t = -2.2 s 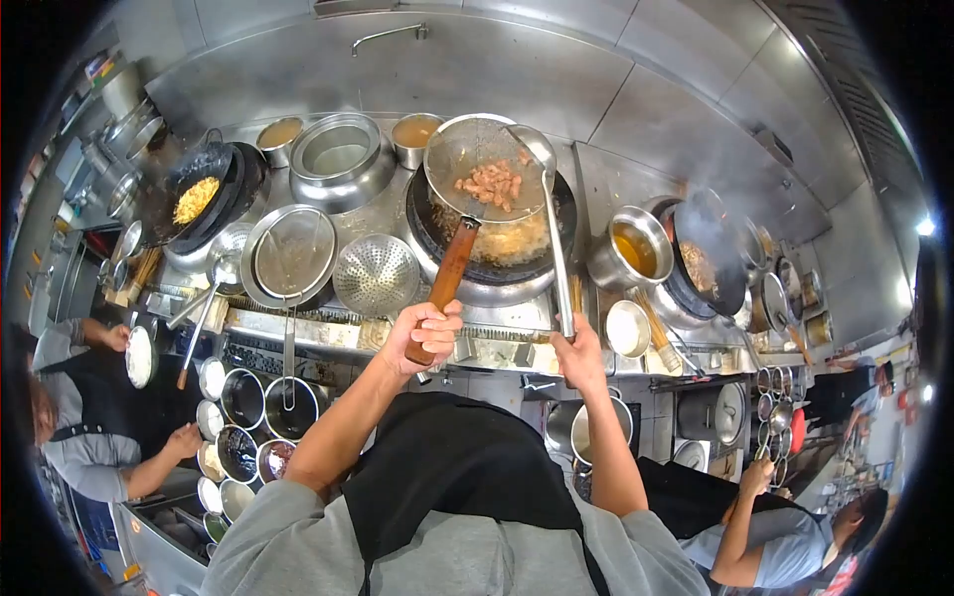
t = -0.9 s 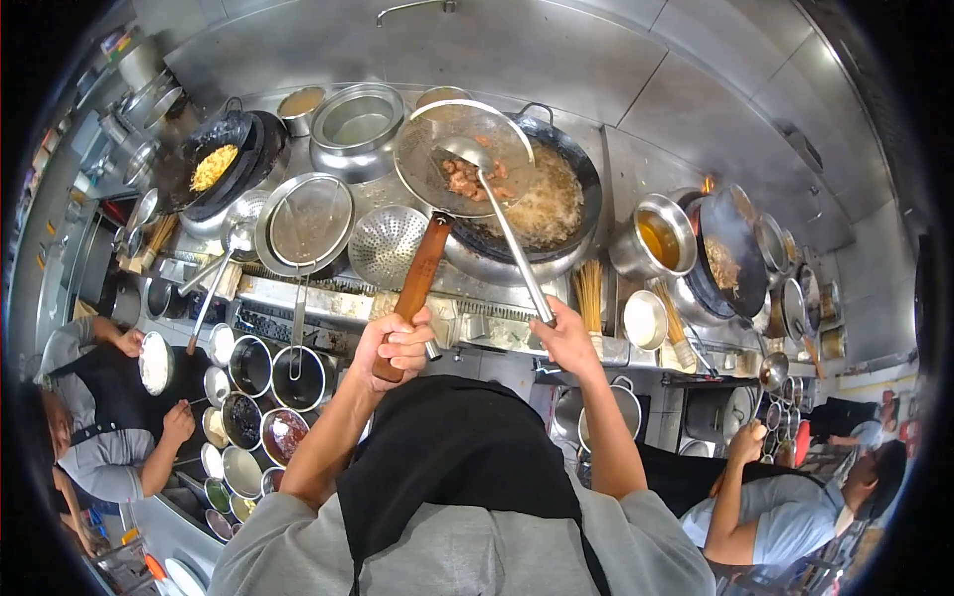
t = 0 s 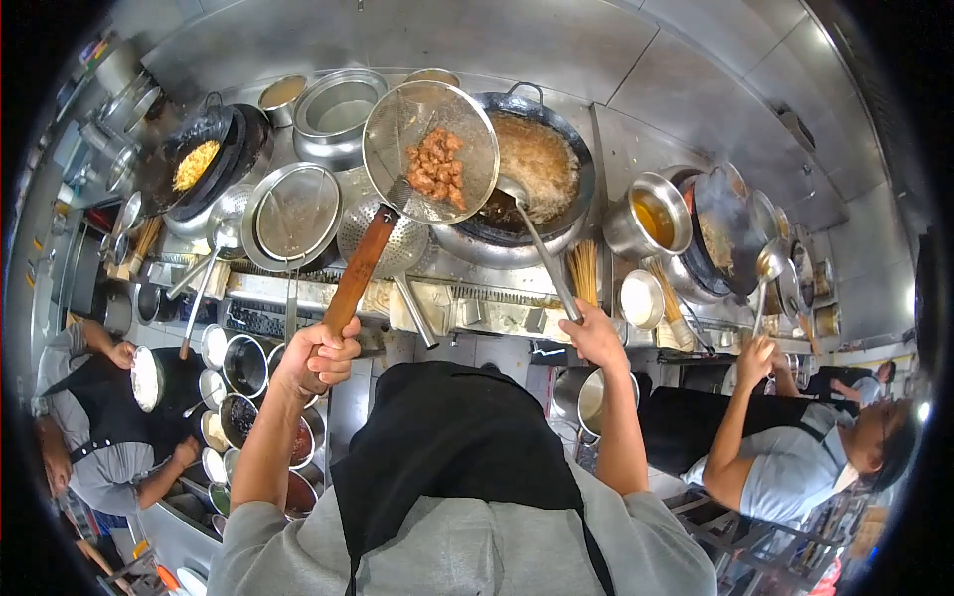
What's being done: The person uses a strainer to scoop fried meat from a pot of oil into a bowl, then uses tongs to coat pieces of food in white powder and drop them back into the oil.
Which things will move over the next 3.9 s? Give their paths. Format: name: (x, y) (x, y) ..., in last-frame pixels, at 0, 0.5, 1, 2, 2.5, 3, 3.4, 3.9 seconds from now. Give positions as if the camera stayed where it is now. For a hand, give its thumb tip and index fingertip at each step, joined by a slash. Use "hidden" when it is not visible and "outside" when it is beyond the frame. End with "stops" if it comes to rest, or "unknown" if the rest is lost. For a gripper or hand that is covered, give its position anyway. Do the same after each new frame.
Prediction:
wire mesh strainer with wooden handle: (426, 161) (475, 153) (511, 160) (494, 195) stops
long steel ladle with wooden grip: (540, 246) (576, 233) (554, 267) (572, 220) (609, 262) (561, 167) (554, 162) (585, 198)
fried meat pieces: (435, 167) (476, 163) (508, 189) hidden hidden hidden hidden hidden
left hand: (337, 340)/(344, 331) (339, 282)/(346, 274) (366, 259)/(368, 249) (390, 322)/(373, 299) (513, 396)/(549, 368) (440, 295)/(440, 259) (388, 301)/(380, 284) (389, 303)/(378, 279)
right hand: (564, 325)/(567, 315) (568, 326)/(570, 317) (537, 369)/(542, 359) (555, 318)/(560, 310) (565, 404)/(568, 398) (561, 231)/(564, 230) (561, 229)/(569, 224) (573, 291)/(576, 288)

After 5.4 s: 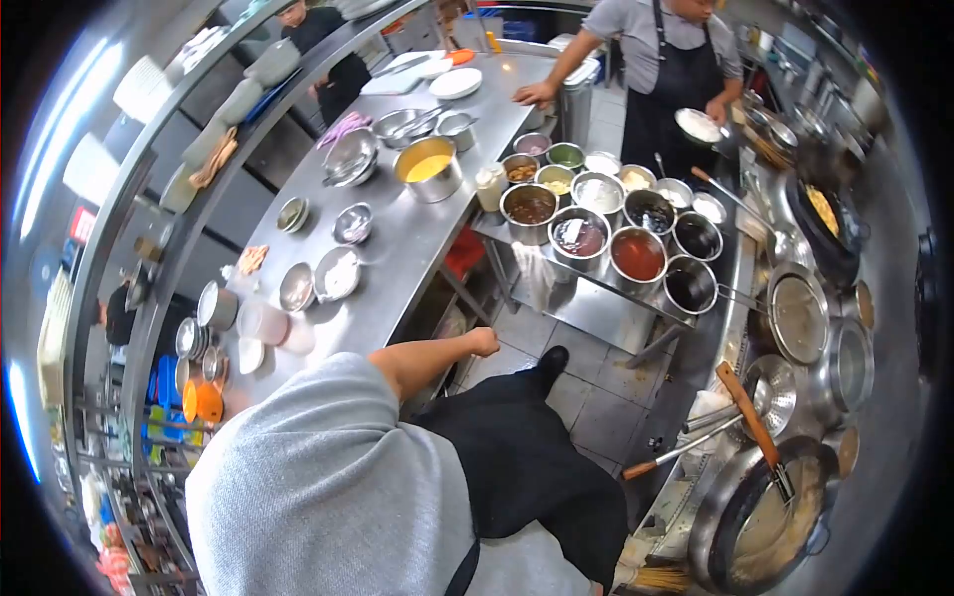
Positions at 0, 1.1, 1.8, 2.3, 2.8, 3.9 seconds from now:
left hand: (496, 347)/(489, 354) (536, 338)/(532, 335) (588, 319)/(608, 279) (585, 319)/(608, 277) stops
right hand: (613, 492)/(614, 495) (582, 528)/(588, 531) (539, 485)/(535, 486) (545, 503)/(546, 502) (592, 507)/(593, 524) (584, 515)/(596, 531)

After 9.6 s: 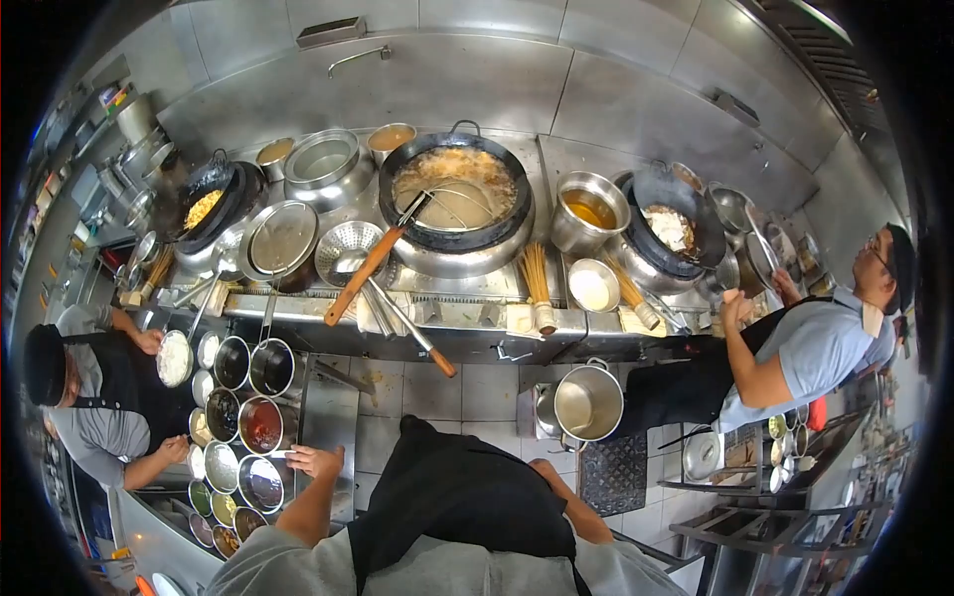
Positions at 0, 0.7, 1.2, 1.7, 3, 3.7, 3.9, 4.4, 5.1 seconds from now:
right hand: (523, 476)/(523, 474) (520, 477)/(523, 474) (520, 478)/(520, 476) (517, 479)/(518, 476) (519, 473)/(522, 473) (514, 466)/(517, 466) (494, 429)/(496, 429) (443, 371)/(446, 372) (503, 516)/(503, 522)

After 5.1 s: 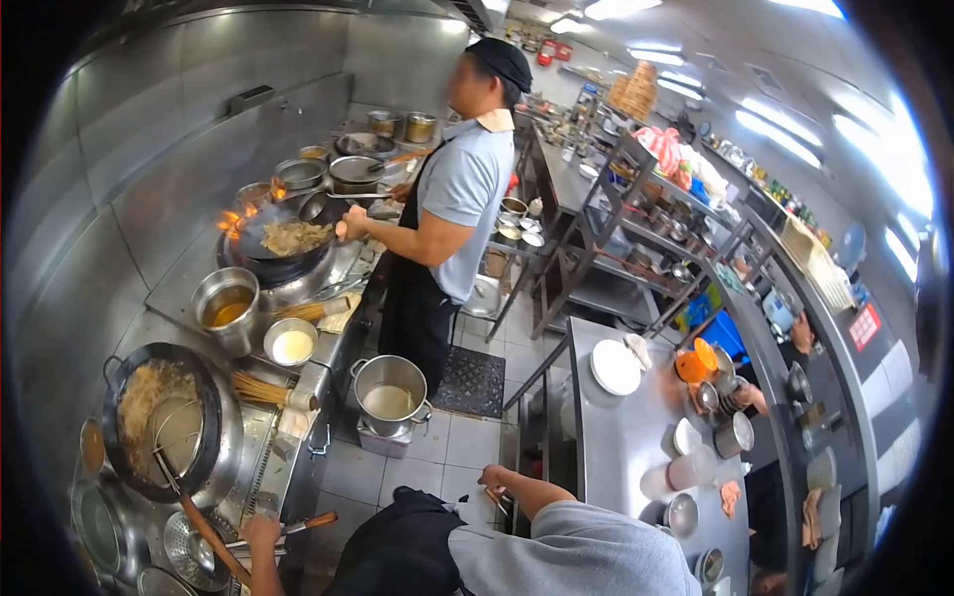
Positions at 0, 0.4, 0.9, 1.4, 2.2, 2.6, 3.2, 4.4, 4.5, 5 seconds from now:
wire mesh strainer with wooden handle: (177, 438) (177, 438) (177, 438) (177, 438) (177, 438) (177, 438) (177, 438) (143, 438) stops
long steel ladle with wooden grip: (256, 538) (256, 543) (264, 549) (261, 543) (264, 537) (264, 537) (262, 542) (216, 429) (206, 444) (185, 398)
left hand: (274, 518)/(261, 521) (279, 524)/(263, 529) (289, 520)/(261, 524) (286, 514)/(268, 514) (448, 585)/(451, 584) (378, 581)/(383, 583) (307, 536)/(305, 538) (190, 542)/(190, 543) (191, 534)/(190, 532) (201, 558)/(200, 555)
right hand: (479, 486)/(485, 487) (428, 458)/(438, 460) (404, 451)/(406, 447) (399, 451)/(399, 449) (349, 448)/(326, 432) (353, 447)/(328, 433) (307, 515)/(316, 519) (250, 468)/(246, 466) (243, 478)/(238, 477) (248, 446)/(238, 442)

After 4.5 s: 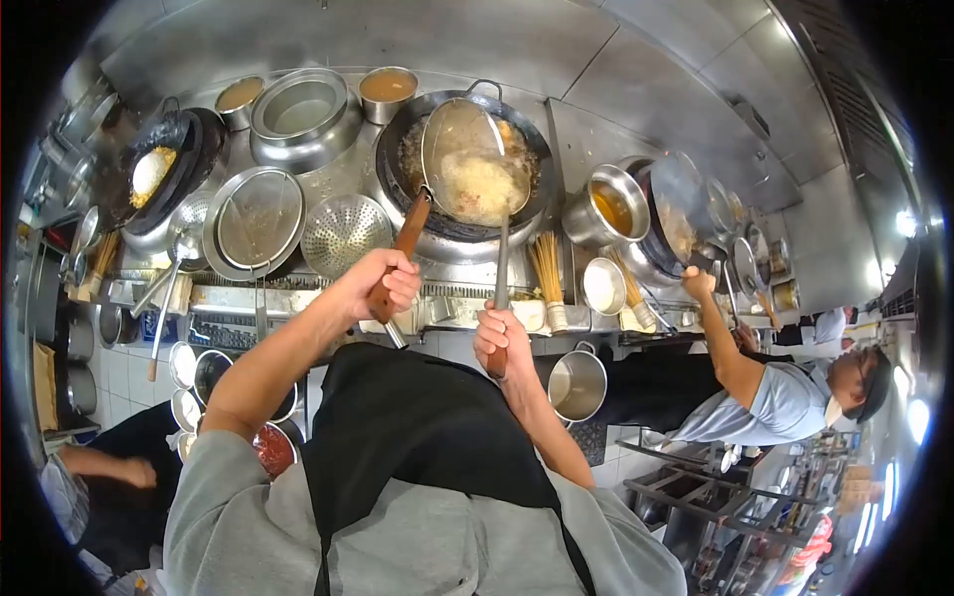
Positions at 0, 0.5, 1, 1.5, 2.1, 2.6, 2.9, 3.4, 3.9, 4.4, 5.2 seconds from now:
wire mesh strainer with wooden handle: (462, 161) (459, 166) (341, 153) (321, 202) (349, 137) (382, 96) (479, 131) (489, 150) (337, 147) (242, 210) (254, 222)
long steel ladle with wooden grip: (504, 250) (554, 222) (544, 222) (545, 211) (568, 219) (559, 212) (554, 210) (586, 226) (426, 264) (387, 276) (396, 299)
fried meat pieces: (480, 186) (476, 172) (357, 157) (351, 242) stops
left hand: (405, 266)/(407, 265) (386, 291)/(389, 289) (316, 375)/(310, 365) (341, 388)/(334, 382) (348, 246)/(337, 252) (361, 292)/(351, 293) (451, 264)/(435, 270) (440, 271)/(428, 273) (328, 375)/(316, 366) (277, 347)/(273, 348) (298, 416)/(324, 387)
right hand: (495, 311)/(493, 305) (541, 317)/(539, 303) (535, 305)/(534, 290) (540, 286)/(536, 276) (556, 296)/(554, 284) (551, 268)/(550, 262) (548, 263)/(547, 260) (578, 303)/(575, 291) (463, 350)/(460, 339) (424, 344)/(427, 330) (804, 482)/(783, 511)

